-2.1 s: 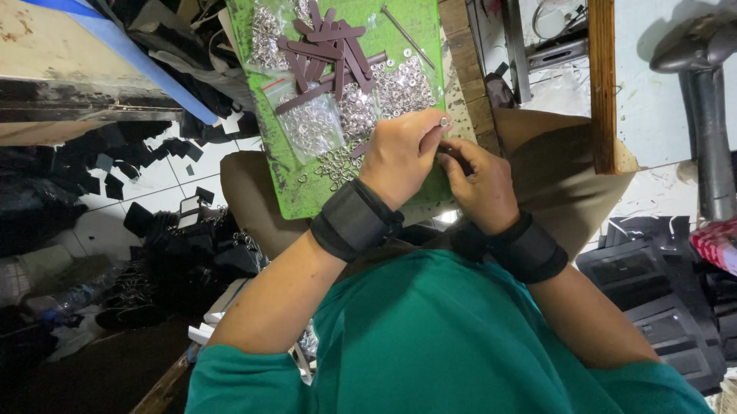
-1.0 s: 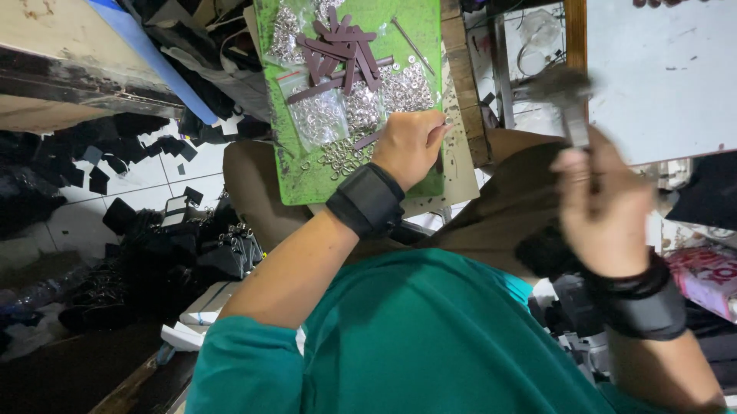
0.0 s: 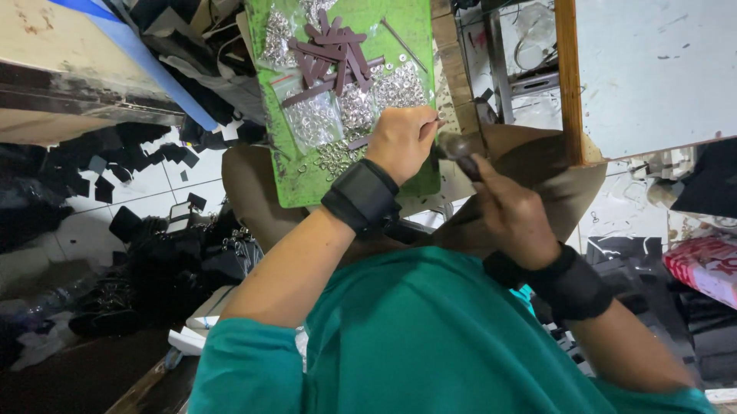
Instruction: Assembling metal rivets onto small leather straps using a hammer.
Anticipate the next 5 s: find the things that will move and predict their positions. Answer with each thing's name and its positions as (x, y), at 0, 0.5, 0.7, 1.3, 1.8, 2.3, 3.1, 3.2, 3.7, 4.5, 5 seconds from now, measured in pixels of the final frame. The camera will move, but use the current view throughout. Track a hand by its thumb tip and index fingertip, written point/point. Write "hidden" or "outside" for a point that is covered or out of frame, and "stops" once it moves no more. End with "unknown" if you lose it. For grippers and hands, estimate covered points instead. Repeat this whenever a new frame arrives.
ball-peen hammer: (474, 170) (462, 179) (492, 172) (500, 171) (499, 170) (498, 168) (503, 168) (502, 168) (500, 168) (479, 160) (474, 154)
small metal punch: (438, 123) (413, 98) (409, 138) (422, 144) (421, 141) (425, 142) (430, 144) (429, 144) (428, 145) (433, 146) (434, 146)
left hand: (437, 125)/(434, 130) (423, 104)/(424, 113) (420, 143)/(421, 143) (424, 147)/(428, 147) (425, 143)/(428, 144) (426, 145)/(431, 145) (430, 146)/(435, 146) (429, 146)/(436, 146) (429, 147)/(434, 146) (422, 155)/(420, 157) (418, 152)/(439, 134)
right hand: (471, 184)/(466, 160) (469, 198)/(464, 165) (495, 187)/(489, 159) (503, 183)/(497, 156) (503, 183)/(498, 159) (502, 183)/(497, 157) (507, 184)/(503, 157) (507, 185)/(504, 157) (505, 185)/(501, 157) (487, 182)/(480, 151) (484, 172)/(480, 157)

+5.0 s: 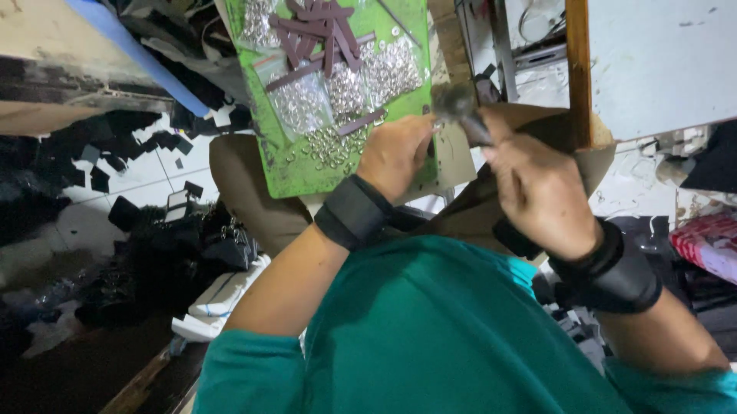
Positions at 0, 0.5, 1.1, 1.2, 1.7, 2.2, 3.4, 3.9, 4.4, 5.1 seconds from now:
ball-peen hammer: (480, 135) (456, 126) (516, 143) (513, 145) (507, 147) (506, 147) (481, 177) (489, 150) (462, 156) (685, 86)
small metal punch: (436, 127) (431, 135) (418, 148) (422, 148) (431, 151) (433, 152) hidden (441, 150) (419, 148) hidden
left hand: (420, 134)/(442, 114) (434, 137)/(436, 143) (421, 151)/(426, 150) (424, 150)/(430, 150) (433, 151)/(438, 152) (433, 152)/(439, 152) (428, 163)/(433, 159) (437, 154)/(436, 155) (427, 156)/(424, 155) (423, 112)/(416, 101)
right hand: (490, 154)/(487, 137) (457, 140)/(453, 111) (517, 157)/(514, 127) (515, 161)/(512, 130) (510, 161)/(505, 132) (510, 162)/(505, 131) (495, 200)/(483, 165) (494, 166)/(487, 139) (469, 174)/(463, 150) (681, 107)/(703, 61)

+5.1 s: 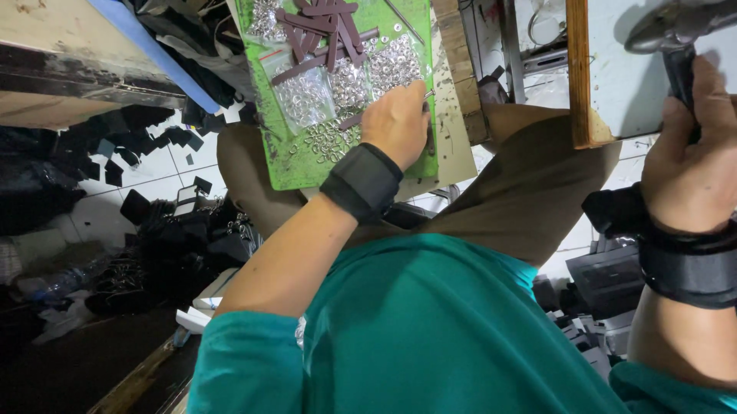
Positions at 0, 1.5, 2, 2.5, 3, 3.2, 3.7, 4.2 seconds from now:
ball-peen hammer: (684, 86) (692, 77) (669, 74) (693, 77) stops
small metal punch: hidden outside (316, 2) (361, 67) (396, 117) (417, 129) (385, 84) (420, 96)
brown leather strap: (428, 118) outside hidden hidden hidden hidden hidden hidden
brown leather strap: (355, 120) (355, 120) (355, 120) (389, 118) (417, 117) (441, 134) (438, 130) (434, 132)
left hand: (422, 112)/(415, 100) outside (327, 22)/(310, 42) (369, 100)/(368, 103) (407, 122)/(402, 135) (435, 141)/(434, 146) (386, 86)/(396, 88) (425, 101)/(432, 98)
right hand: (683, 107)/(705, 60) (676, 115)/(709, 45) (662, 96)/(682, 41) (557, 117)/(562, 96) (454, 142)/(452, 138) (445, 147)/(447, 131) (441, 135)/(439, 125) (436, 130)/(433, 118)

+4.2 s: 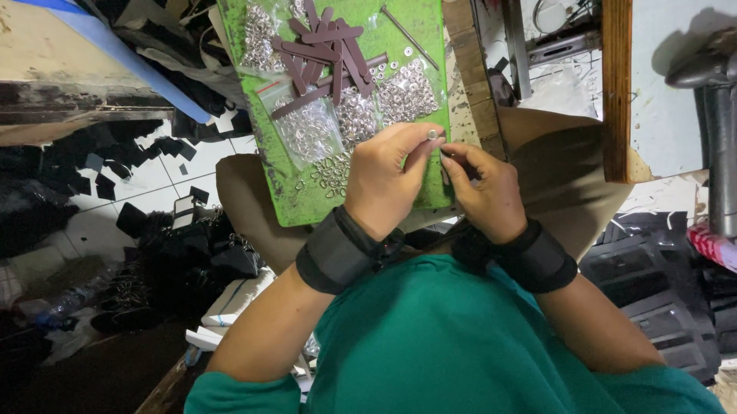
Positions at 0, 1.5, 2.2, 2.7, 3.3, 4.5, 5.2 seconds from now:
ball-peen hammer: (720, 127) (720, 127) (683, 126) (480, 166) (489, 186) (505, 188) (512, 185)
small metal punch: (432, 136) (441, 137) (439, 136) (440, 135) (440, 129) (419, 159) (419, 155)
brown leather strap: (444, 164) (443, 157) hidden hidden hidden (427, 165) (427, 165)
left hand: (437, 140)/(445, 138) (440, 137)/(448, 137) (435, 139)/(425, 148) (433, 139)/(439, 141) (437, 135)/(435, 139) (424, 166)/(428, 162) (420, 159)/(426, 158)
right hand: (445, 160)/(442, 148) (444, 162)/(439, 147) (674, 147)/(691, 115) (490, 186)/(484, 146) (487, 201)/(487, 196) (511, 203)/(505, 173) (516, 199)/(513, 170)

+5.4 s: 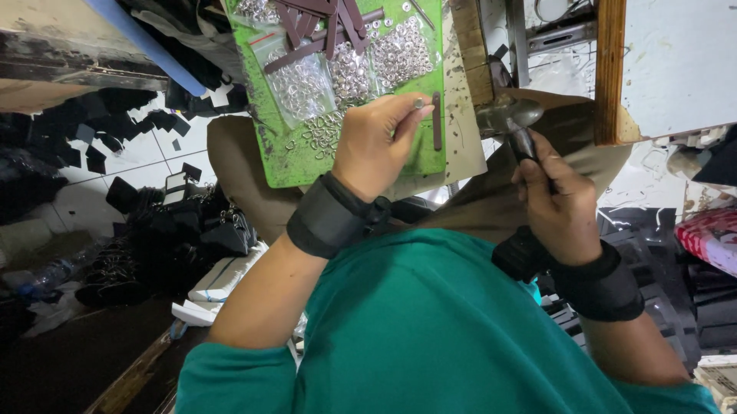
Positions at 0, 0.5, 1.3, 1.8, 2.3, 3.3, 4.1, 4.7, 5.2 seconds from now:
ball-peen hammer: (524, 146) (522, 145) (520, 147) (518, 147) (515, 147) (525, 168) (474, 125) (536, 139) (524, 146)
small metal punch: (417, 106) (426, 113) (440, 115) (440, 117) (439, 115) (439, 124) (409, 135) (426, 144) (436, 147)
left hand: (424, 110)/(431, 107) (427, 119)/(434, 115) (440, 121)/(448, 117) (440, 121)/(445, 118) (439, 120)/(445, 117) (433, 131)/(432, 131) (411, 138)/(422, 134) (426, 156)/(435, 140) (437, 156)/(439, 144)
right hand: (528, 159)/(526, 130) (527, 160)/(527, 131) (526, 161)/(523, 134) (526, 162)/(521, 134) (523, 162)/(521, 134) (520, 182)/(524, 138) (474, 138)/(470, 107) (536, 159)/(533, 121) (524, 165)/(525, 129)

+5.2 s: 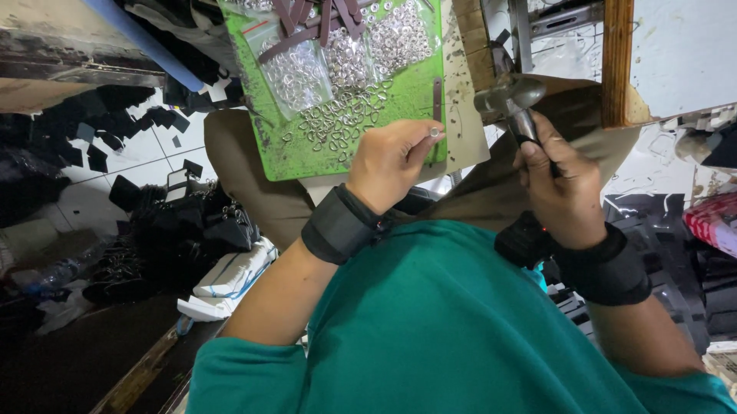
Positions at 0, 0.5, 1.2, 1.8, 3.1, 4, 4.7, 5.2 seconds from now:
ball-peen hammer: (525, 129) (522, 130) (520, 131) (518, 132) (495, 131) (699, 51) (708, 39) (723, 56)
small metal punch: (434, 133) (438, 133) (437, 133) (436, 134) (441, 133) hidden outside outside
brown leather strap: (438, 105) (438, 105) (438, 105) (438, 105) (438, 105) (434, 40) outside hidden
left hand: (435, 142)/(437, 129) (431, 144)/(440, 130) (431, 144)/(440, 132) (436, 136)/(443, 133) (438, 138)/(437, 141) (426, 65)/(428, 51) outside outside
right hand: (525, 149)/(526, 112) (519, 151)/(518, 117) (519, 152)/(517, 115) (521, 148)/(517, 116) (498, 152)/(493, 122) (694, 82)/(719, 25) (705, 64)/outside (726, 57)/outside

